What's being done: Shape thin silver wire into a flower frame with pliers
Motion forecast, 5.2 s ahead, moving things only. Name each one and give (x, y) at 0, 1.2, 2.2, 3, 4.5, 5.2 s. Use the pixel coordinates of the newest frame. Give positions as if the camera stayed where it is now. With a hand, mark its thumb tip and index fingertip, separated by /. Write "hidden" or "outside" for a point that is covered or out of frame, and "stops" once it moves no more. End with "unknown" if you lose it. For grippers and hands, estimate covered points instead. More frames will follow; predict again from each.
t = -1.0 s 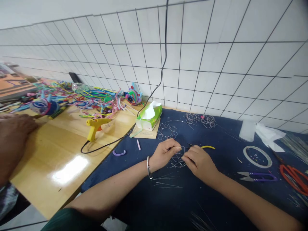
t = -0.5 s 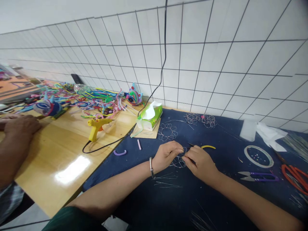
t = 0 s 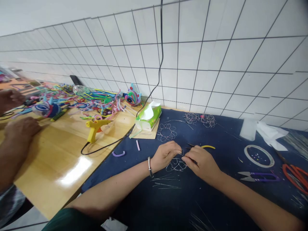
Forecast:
silver wire flower frame: (177, 163) (176, 158) (177, 159) (178, 159) (177, 153) (174, 157)
yellow-handled pliers: (200, 148) (194, 152) (190, 155) (190, 154) (192, 152) (191, 151)
left hand: (179, 151)/(182, 154) (175, 147)/(177, 147) (177, 148)/(179, 148) stops
right hand: (186, 157)/(187, 161) (196, 158)/(194, 151) (192, 159)/(193, 155) (193, 158)/(193, 154) (194, 155)/(192, 152) (194, 155)/(192, 150)

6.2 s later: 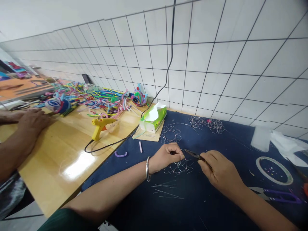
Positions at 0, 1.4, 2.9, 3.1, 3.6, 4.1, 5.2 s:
silver wire flower frame: (179, 166) (179, 166) (181, 166) (181, 161) (179, 156) stops
left hand: (184, 157)/(182, 159) (184, 158)/(182, 161) (184, 162)/(185, 162) (183, 157)/(183, 158) (179, 153)/(181, 154) stops

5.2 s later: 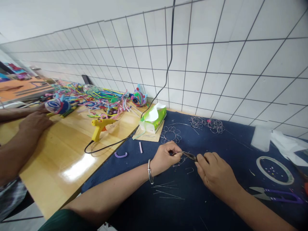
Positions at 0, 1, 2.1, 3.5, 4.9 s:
silver wire flower frame: (179, 159) (179, 160) (179, 161) (182, 152) (168, 132)
yellow-handled pliers: (195, 158) (197, 158) (195, 158) (201, 154) (201, 152)
left hand: (181, 154)/(181, 156) (181, 153)/(180, 155) (182, 154)/(181, 155) (179, 146)/(179, 148) (163, 129)/(163, 129)
right hand: (198, 164)/(198, 157) (199, 165)/(198, 158) (198, 164)/(197, 159) (203, 157)/(201, 151) (201, 165)/(197, 164)

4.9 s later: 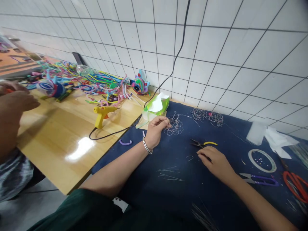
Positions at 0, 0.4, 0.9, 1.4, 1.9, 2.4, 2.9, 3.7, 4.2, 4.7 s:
silver wire flower frame: (174, 124) (181, 130) (183, 134) (185, 140) (184, 141) (184, 142) (184, 142) (185, 144) stops
small U-shaped wire piece: (190, 158) (190, 158) (190, 149) (191, 138) (187, 137) (189, 136) (189, 136) (186, 140) (187, 141) hidden
left hand: (168, 121)/(168, 121) (178, 130)/(177, 130) (179, 132)/(179, 132) (182, 137)/(182, 137) (184, 139)/(182, 139) (184, 140)/(185, 138) (184, 140)/(183, 139) (185, 142)/(183, 140) (184, 141)/(186, 138) (186, 145)/(185, 141)
right hand: (201, 155)/(198, 154) (193, 159)/(193, 158) (191, 155)/(188, 157) (197, 138)/(194, 140) (193, 137)/(190, 140) (195, 137)/(192, 137) (196, 135)/(194, 137) (192, 140)/(190, 142) stops

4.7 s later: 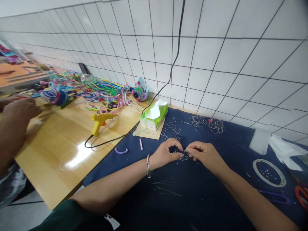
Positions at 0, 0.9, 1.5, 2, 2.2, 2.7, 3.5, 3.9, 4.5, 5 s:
silver wire flower frame: (184, 155) (181, 160) (179, 161) (179, 163) (180, 162) (180, 160) (181, 165) (181, 166) (180, 167) (182, 169)
left hand: (183, 155)/(182, 150) (182, 152)/(184, 151) (181, 153)/(182, 153) (180, 151)/(183, 151) (182, 152)/(182, 152) (180, 151)/(183, 149) (182, 154)/(185, 153) (181, 154)/(184, 154) (181, 155)/(185, 155) (183, 157)/(185, 157)

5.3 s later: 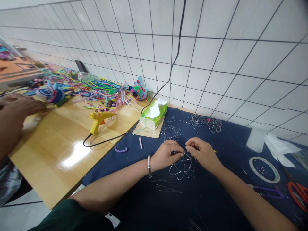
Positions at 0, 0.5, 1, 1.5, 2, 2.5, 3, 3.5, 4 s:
silver wire flower frame: (181, 166) (179, 163) (179, 162) (179, 158) (179, 155) (178, 153) (179, 154) stops
yellow-handled pliers: (215, 151) (215, 151) (215, 151) (201, 152) (209, 153) (195, 152) stops
left hand: (183, 154)/(186, 154) (182, 151)/(184, 151) (183, 152)/(184, 152) (182, 150)/(182, 151) (180, 148)/(181, 148) (178, 146)/(181, 146) (179, 148)/(181, 147) stops
right hand: (189, 148)/(188, 147) (190, 146)/(188, 144) (189, 146)/(188, 143) (203, 158)/(202, 149) (204, 157)/(207, 151) (195, 157)/(196, 148) (196, 158)/(196, 149) stops

